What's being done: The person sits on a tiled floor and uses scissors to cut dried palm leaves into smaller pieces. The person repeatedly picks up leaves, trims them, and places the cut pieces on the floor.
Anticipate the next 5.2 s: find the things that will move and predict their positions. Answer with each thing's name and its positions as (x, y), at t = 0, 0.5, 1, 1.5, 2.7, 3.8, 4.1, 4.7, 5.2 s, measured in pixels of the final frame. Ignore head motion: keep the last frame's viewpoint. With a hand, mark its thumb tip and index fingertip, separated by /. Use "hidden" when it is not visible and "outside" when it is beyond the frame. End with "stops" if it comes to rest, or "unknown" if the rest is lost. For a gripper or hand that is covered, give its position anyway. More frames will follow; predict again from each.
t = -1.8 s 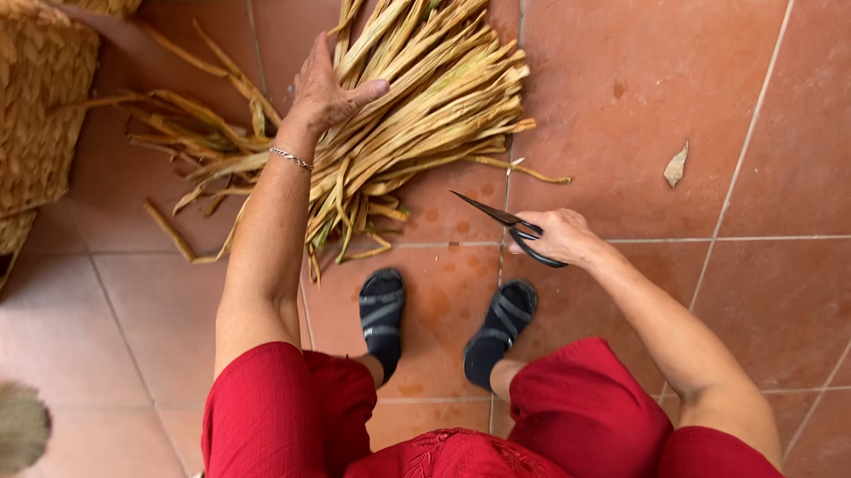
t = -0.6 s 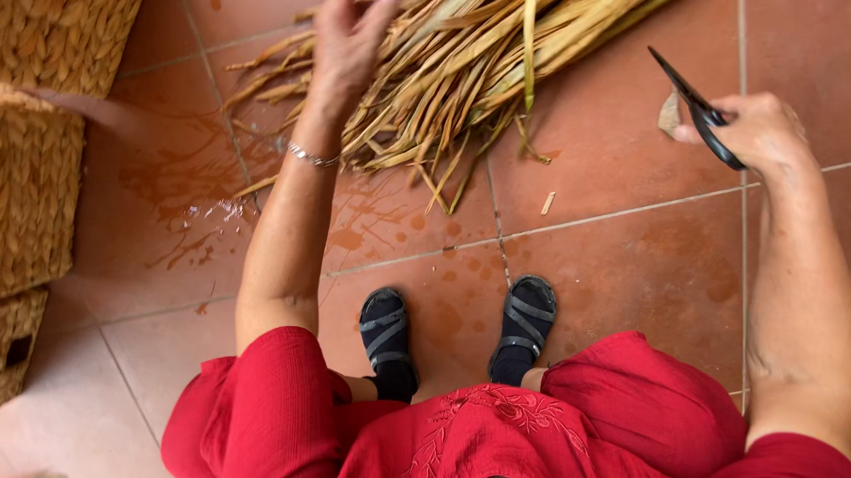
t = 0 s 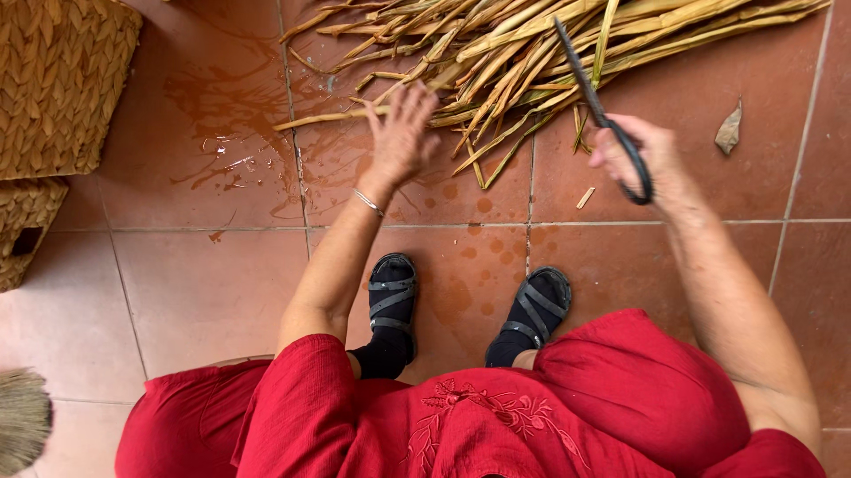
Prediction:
black scissors: (601, 119) (568, 154) (533, 168) (520, 163) (523, 182) (543, 182) (528, 179) (504, 168) (504, 175)
left hand: (433, 141)/(427, 91) (442, 116)/(443, 101) (450, 108)/(448, 109) (437, 121)/(440, 121) (445, 144)/(446, 150) (428, 135)/(420, 134) (435, 138)/(433, 138) (441, 184)/(442, 185) (442, 183)/(443, 184)
right hand: (599, 135)/(595, 124) (557, 162)/(563, 178) (540, 173)/(529, 182) (516, 173)/(518, 187) (529, 188)/(515, 196) (540, 191)/(540, 204) (525, 189)/(522, 194) (510, 176)/(508, 191) (509, 187)/(504, 186)

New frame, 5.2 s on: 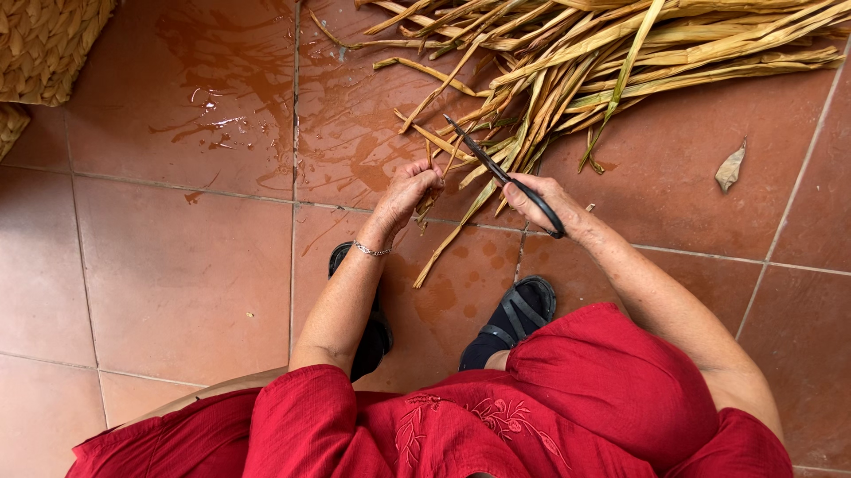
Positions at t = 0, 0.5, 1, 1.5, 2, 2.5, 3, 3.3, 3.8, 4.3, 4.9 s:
black scissors: (503, 178) (500, 187) (496, 187) (490, 180) (477, 174) (507, 152) (507, 119) (516, 116) (592, 106) (542, 113) (495, 107)
small bunch of brown leaf ends: (425, 203) (448, 184) (455, 211) (401, 130) (422, 165) (357, 101) (234, 144) stops
left hand: (439, 177)/(439, 178) (453, 141)/(448, 140) (452, 172)/(455, 175) (404, 126)/(399, 116) (426, 143)/(426, 149) (353, 76)/(357, 73) (210, 112)/(197, 81) (168, 107)/(169, 81) (341, 34)/(350, 31) (468, 16)/(466, 8) (462, 49)/(462, 51)
right hand: (506, 191)/(500, 189) (495, 203)/(503, 208) (491, 199)/(496, 210) (487, 189)/(485, 194) (475, 188)/(476, 190) (501, 160)/(496, 171) (504, 132)/(496, 140) (516, 125)/(502, 133) (572, 140)/(579, 121) (546, 114)/(526, 128) (504, 101)/(479, 117)

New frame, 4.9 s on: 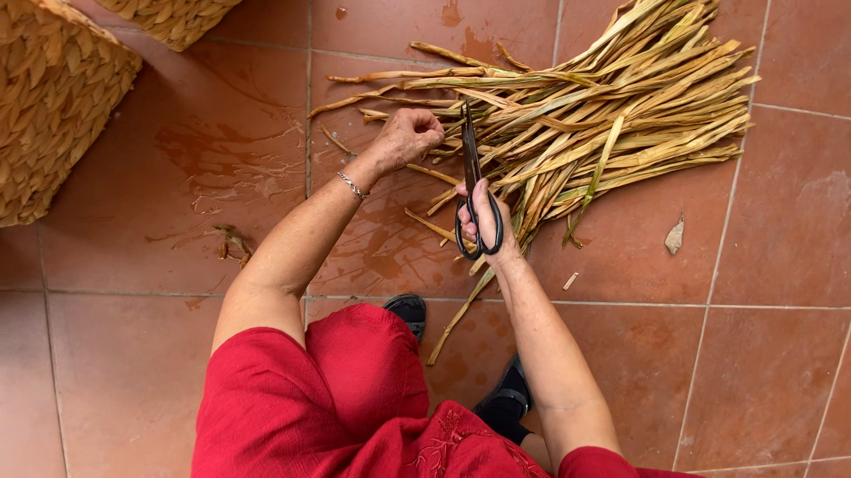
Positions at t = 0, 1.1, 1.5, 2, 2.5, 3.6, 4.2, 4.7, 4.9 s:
black scissors: (473, 183) (453, 201) (442, 191) (448, 188) (448, 209) (460, 228) (452, 215) (484, 231) (483, 232)
left hand: (438, 133)/(438, 133) (410, 113)/(406, 109) (409, 115)/(405, 116) (400, 124)/(401, 118) (393, 136)/(394, 133) (416, 157)/(419, 149) (407, 155)/(415, 147) (463, 161)/(458, 146) (470, 160)/(469, 145)
right hand: (484, 181)/(457, 190) (467, 203)/(443, 204) (458, 188)/(427, 197) (456, 184)/(432, 199) (459, 210)/(435, 215) (466, 229)/(447, 231) (457, 219)/(439, 225) (494, 229)/(464, 237) (492, 231)/(465, 238)

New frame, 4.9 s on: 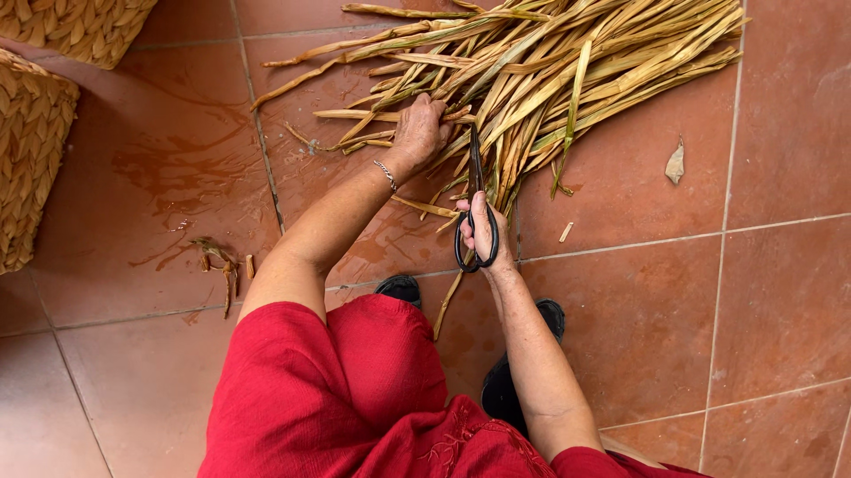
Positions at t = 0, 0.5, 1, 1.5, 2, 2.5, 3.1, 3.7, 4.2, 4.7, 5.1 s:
black scissors: (475, 197) (467, 171) (497, 191) (505, 206) (498, 211) (489, 201) (474, 174) (497, 197) (478, 151) (484, 156) (465, 173)
left hand: (449, 123)/(445, 108) (438, 124)/(434, 123) (422, 115)/(420, 103) (429, 120)/(435, 108) (468, 122)/(461, 112) (457, 103)/(447, 100) (455, 114)/(452, 118) (296, 134)/(293, 131) (264, 216)/(260, 187) (297, 84)/(279, 48) (310, 85)/(308, 88)
right hand: (483, 193)/(458, 206) (472, 173)/(453, 180) (506, 185)/(475, 194) (514, 204)/(483, 209) (508, 210)/(479, 213) (495, 206)/(472, 207) (482, 175)/(457, 183) (511, 191)/(477, 195) (487, 146)/(457, 158) (492, 140)/(464, 163) (465, 175)/(447, 181)

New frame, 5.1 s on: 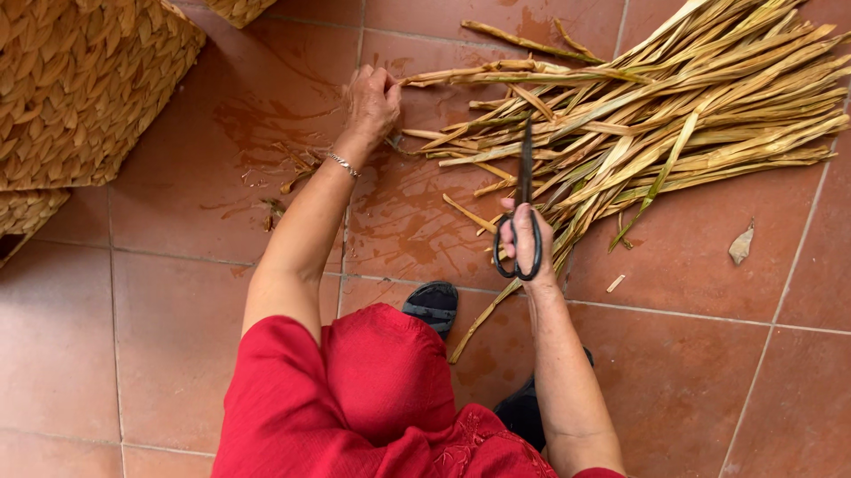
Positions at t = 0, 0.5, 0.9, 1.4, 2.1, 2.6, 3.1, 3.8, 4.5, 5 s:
black scissors: (521, 202) (438, 184) (467, 187) (451, 196) (434, 189) (497, 202) (431, 222) (488, 198) (503, 232) (484, 212)
left hand: (397, 84)/(395, 87) (403, 130)/(400, 133) (365, 149)/(365, 144) (366, 107)/(362, 104) (368, 147)/(365, 144) (395, 153)/(393, 145) (385, 158)/(383, 161) (358, 161)/(353, 155) (463, 137)/(463, 132) (467, 148)/(462, 145)
right hand: (523, 205)/(501, 205) (445, 187)/(427, 196) (470, 177)/(450, 196) (453, 200)/(441, 202) (434, 189)/(424, 205) (506, 191)/(478, 207) (436, 222)/(423, 231) (505, 192)/(468, 205) (507, 233)/(484, 236) (489, 216)/(469, 219)

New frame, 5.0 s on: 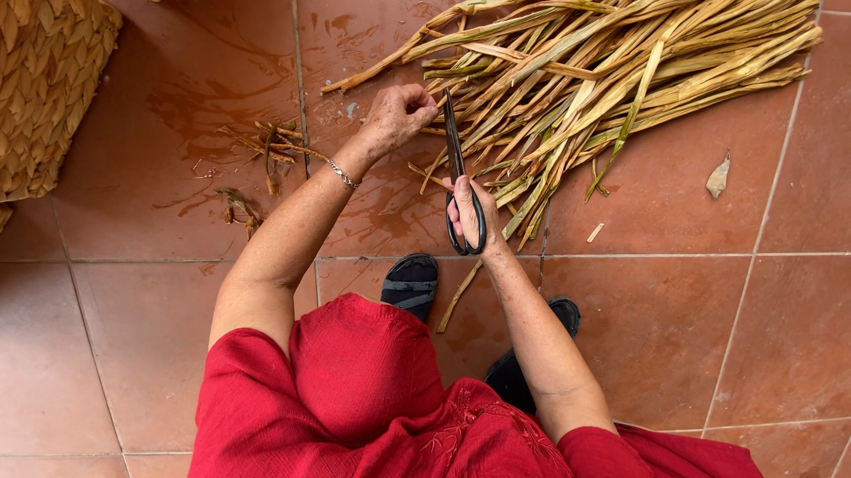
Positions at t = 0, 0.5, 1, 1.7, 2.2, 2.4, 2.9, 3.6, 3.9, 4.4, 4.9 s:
black scissors: (459, 175) (460, 179) (463, 185) (475, 180) (499, 179) (558, 180) (577, 191) (730, 139) (694, 163) (685, 149) (727, 151)
bundle of dried palm leaves: (618, 70) (618, 70) (618, 70) (618, 70) (618, 70) (618, 70) (618, 70) (618, 70) (618, 70) (675, 54) outside
left hand: (433, 110)/(428, 108) (433, 114)/(431, 114) (426, 109)/(425, 105) (445, 122)/(441, 122) (380, 104)/(385, 104) (305, 90)/(307, 86) (325, 78)/(325, 72) (521, 150)/(514, 96) (566, 118)/(559, 4) (513, 121)/(533, 31) outside
right hand: (464, 179)/(445, 185) (462, 181)/(445, 191) (475, 181)/(450, 191) (485, 182)/(460, 186) (503, 181)/(482, 188) (567, 176)/(530, 184) (596, 187)/(553, 194) (700, 170)/(746, 139) (669, 184)/(703, 165) (670, 166)/(690, 155) (712, 156)/(726, 147)

